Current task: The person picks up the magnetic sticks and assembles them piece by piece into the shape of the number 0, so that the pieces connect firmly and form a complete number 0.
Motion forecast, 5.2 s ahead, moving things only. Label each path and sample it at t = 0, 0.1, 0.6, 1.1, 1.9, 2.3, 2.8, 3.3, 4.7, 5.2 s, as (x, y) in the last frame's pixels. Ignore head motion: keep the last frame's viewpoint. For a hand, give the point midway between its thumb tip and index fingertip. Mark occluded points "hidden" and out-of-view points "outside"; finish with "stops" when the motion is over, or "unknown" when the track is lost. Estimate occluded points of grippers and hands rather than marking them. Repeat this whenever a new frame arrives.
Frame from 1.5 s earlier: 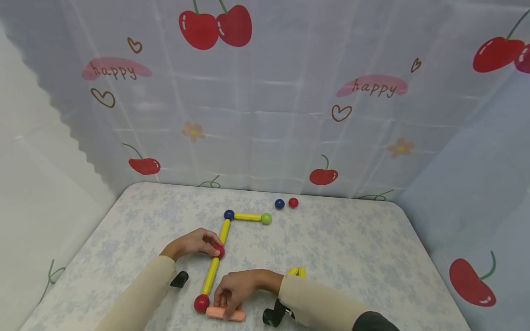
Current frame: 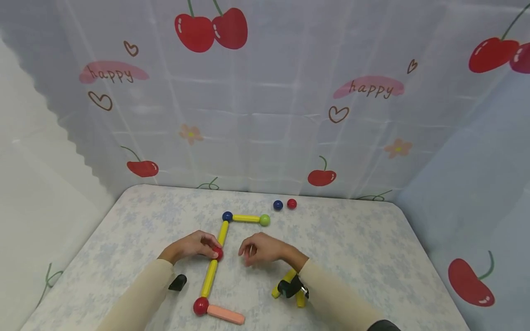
red magnetic ball: (291, 204) (291, 204) (291, 204) (292, 204) (293, 203) (293, 203) (294, 204) (288, 218) (252, 310) (252, 310)
left hand: (223, 252) (223, 253) (223, 252) (222, 252) (214, 271) (211, 303) stops
right hand: (245, 260) (257, 243) (293, 203) (294, 203) (295, 203) (295, 204) (296, 204) (290, 218) (252, 313) (252, 311)

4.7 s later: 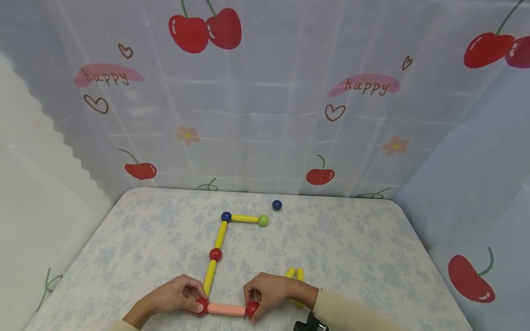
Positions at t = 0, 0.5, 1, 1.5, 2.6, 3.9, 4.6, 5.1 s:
yellow magnetic stick: (290, 274) (290, 274) (290, 274) (290, 274) (284, 282) (258, 285) stops
right hand: (252, 313) (252, 311) (251, 312) (251, 313) (276, 289) (255, 270) (255, 272) (262, 250)

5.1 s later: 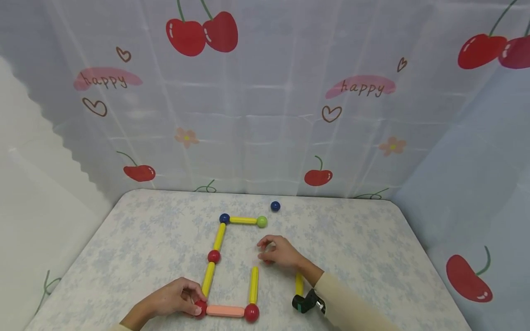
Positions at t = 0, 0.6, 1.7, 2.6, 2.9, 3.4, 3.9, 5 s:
blue magnetic ball: (276, 206) (275, 206) (275, 206) (275, 206) (276, 214) (268, 242) (259, 256) (258, 259)
left hand: (207, 306) (207, 305) (249, 312) (259, 311) stops
right hand: (260, 251) (276, 204) (275, 205) (276, 206) (276, 214) (270, 241) (259, 254) (287, 259)

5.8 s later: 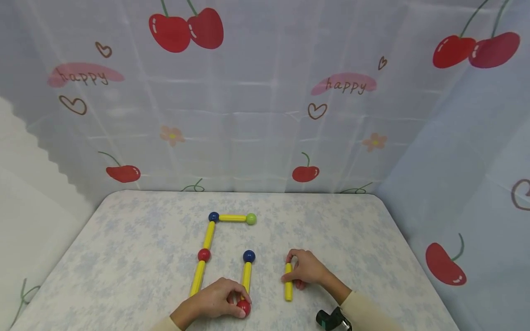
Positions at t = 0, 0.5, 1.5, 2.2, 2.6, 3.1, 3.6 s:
yellow magnetic stick: (288, 281) (284, 266) (249, 234) stops
left hand: (251, 308) (251, 308) (250, 309) (251, 308) (251, 308) (220, 275) (202, 276)
right hand: (286, 274) (279, 258) (252, 230) stops

